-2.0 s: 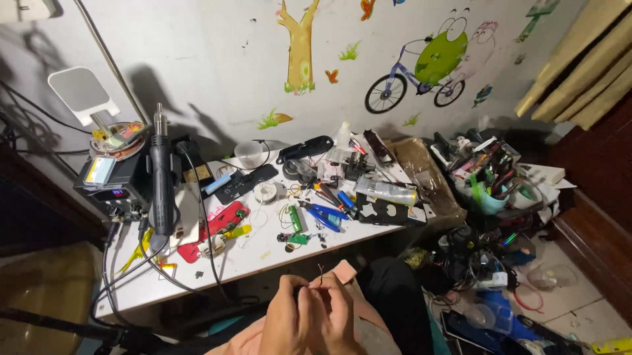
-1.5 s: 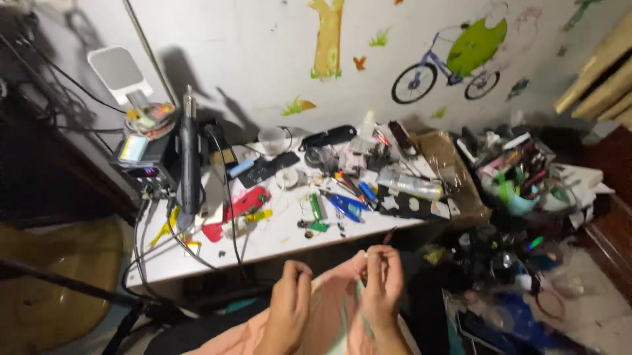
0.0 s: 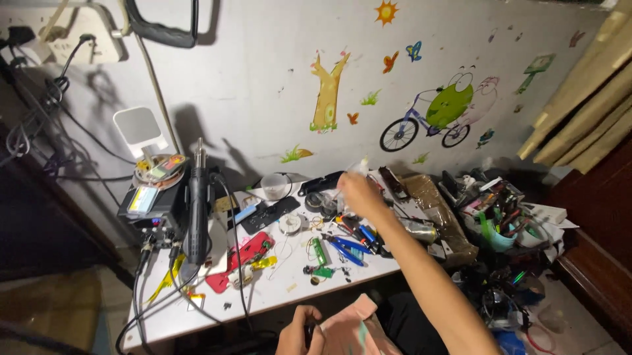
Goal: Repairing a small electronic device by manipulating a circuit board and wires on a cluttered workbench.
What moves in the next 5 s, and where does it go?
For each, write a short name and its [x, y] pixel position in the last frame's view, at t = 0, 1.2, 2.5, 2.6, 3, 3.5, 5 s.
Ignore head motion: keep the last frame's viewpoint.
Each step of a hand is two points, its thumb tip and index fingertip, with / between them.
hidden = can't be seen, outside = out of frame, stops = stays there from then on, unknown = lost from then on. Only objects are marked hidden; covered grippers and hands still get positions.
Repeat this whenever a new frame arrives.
small black speaker with red and black wires: [309, 332] outside outside outside outside outside outside
left hand: [318, 325]/[319, 323] outside outside outside outside/[302, 350] outside/[306, 353] outside/[301, 343]
right hand: [346, 191]/[339, 193] outside outside outside outside outside outside

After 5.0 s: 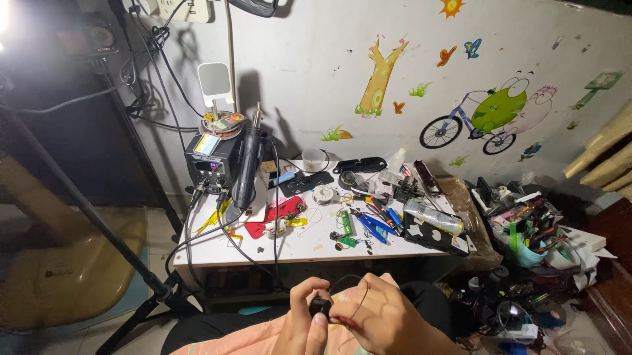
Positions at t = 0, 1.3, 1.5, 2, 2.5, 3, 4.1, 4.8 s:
small black speaker with red and black wires: [319, 308] [318, 299] [316, 297] [302, 294] [231, 279] hidden hidden [324, 264]
black soldering iron: [269, 138] [269, 138] [269, 138] [269, 138] [269, 138] [273, 135] [397, 232] [392, 229]
left hand: [321, 313]/[325, 284] [319, 305]/[320, 282] [317, 304]/[318, 285] [298, 299]/[313, 284] [240, 274]/[231, 257] [222, 259]/[249, 269] [304, 275]/[332, 301] [344, 259]/[344, 261]
right hand: [342, 316]/[334, 313] [332, 302]/[337, 300] [333, 303]/[334, 299] [320, 302]/[316, 281] [282, 153]/[280, 128] [270, 137]/[267, 129] [358, 266]/[350, 259] [349, 244]/[375, 263]

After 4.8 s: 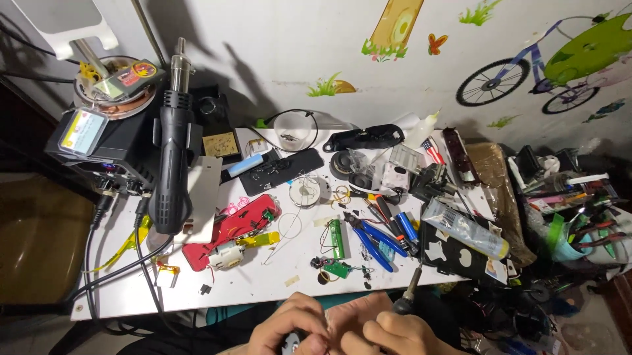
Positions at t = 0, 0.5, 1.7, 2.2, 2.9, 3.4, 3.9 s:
small black speaker with red and black wires: [292, 343] [277, 342] hidden hidden hidden hidden hidden
black soldering iron: [406, 299] [437, 286] hidden [356, 221] [346, 227] [347, 221] [361, 208]
green cylindrical battery with wires: [337, 239] [337, 239] [337, 239] [336, 236] [324, 246] [331, 246] [333, 249]
left hand: [324, 336]/[324, 333] [307, 319]/[311, 320] [303, 291]/[303, 286] [312, 251]/[318, 248] [321, 259]/[321, 262] [329, 270]/[324, 251] [343, 271]/[322, 251]
right hand: [334, 315]/outside [457, 334]/[441, 300] unknown

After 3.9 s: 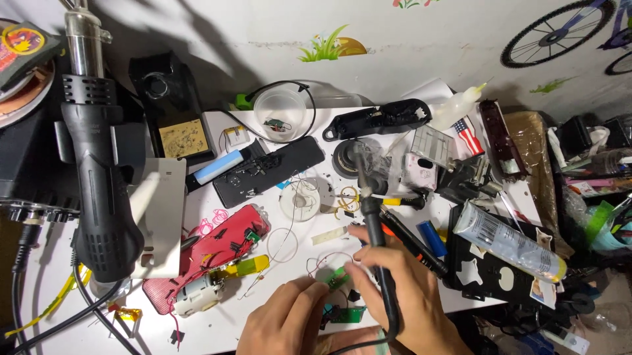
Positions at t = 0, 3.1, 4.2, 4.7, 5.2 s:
black soldering iron: [375, 237] [425, 313] hidden hidden [372, 344]
green cylindrical battery with wires: [337, 278] [337, 289] [339, 301] stops
left hand: [350, 312]/[323, 286] [327, 323]/[323, 328] [333, 328]/[331, 319] [334, 330]/[327, 318] [332, 328]/[326, 320]
right hand: [345, 268]/[365, 260] outside/[410, 345] unknown

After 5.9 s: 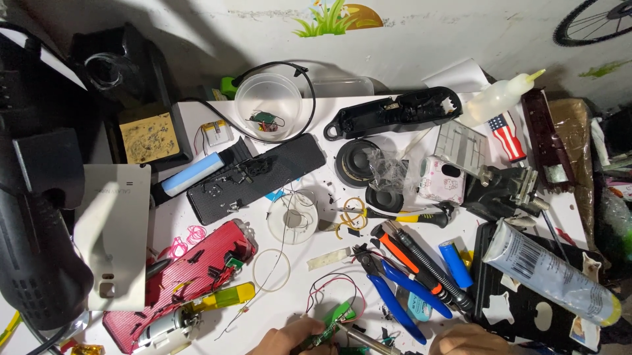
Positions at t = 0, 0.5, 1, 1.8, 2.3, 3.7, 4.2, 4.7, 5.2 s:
black soldering iron: [375, 343] [381, 343] [383, 343] [395, 344] hidden hidden [72, 117] [91, 81] [88, 103]
green cylindrical battery with wires: [340, 315] [339, 313] [338, 313] [338, 313] [335, 313] [328, 288] stops
left hand: [332, 346]/[326, 330] [330, 340]/[325, 330] [329, 339]/[326, 329] [330, 343]/[329, 332] [335, 349]/[324, 342] outside/[262, 345] outside outside outside

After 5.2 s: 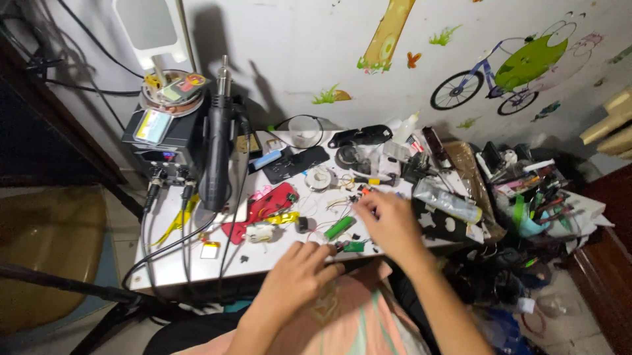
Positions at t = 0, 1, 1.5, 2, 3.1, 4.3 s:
green cylindrical battery with wires: [340, 228] [346, 230] [360, 229] [365, 239] stops
green circuit board: [354, 247] [354, 244] [351, 239] [348, 234] [361, 238] [367, 240]
left hand: [328, 273]/[336, 265] [346, 264]/[345, 254] [344, 242]/[359, 230] [345, 247]/[341, 252] [351, 233]/[353, 232] [355, 237]/[354, 238]
right hand: [355, 208]/[358, 205] [351, 237]/[354, 220] [359, 233]/[361, 223] [363, 240]/[368, 230] [363, 253]/[365, 226] [367, 252]/[362, 239]

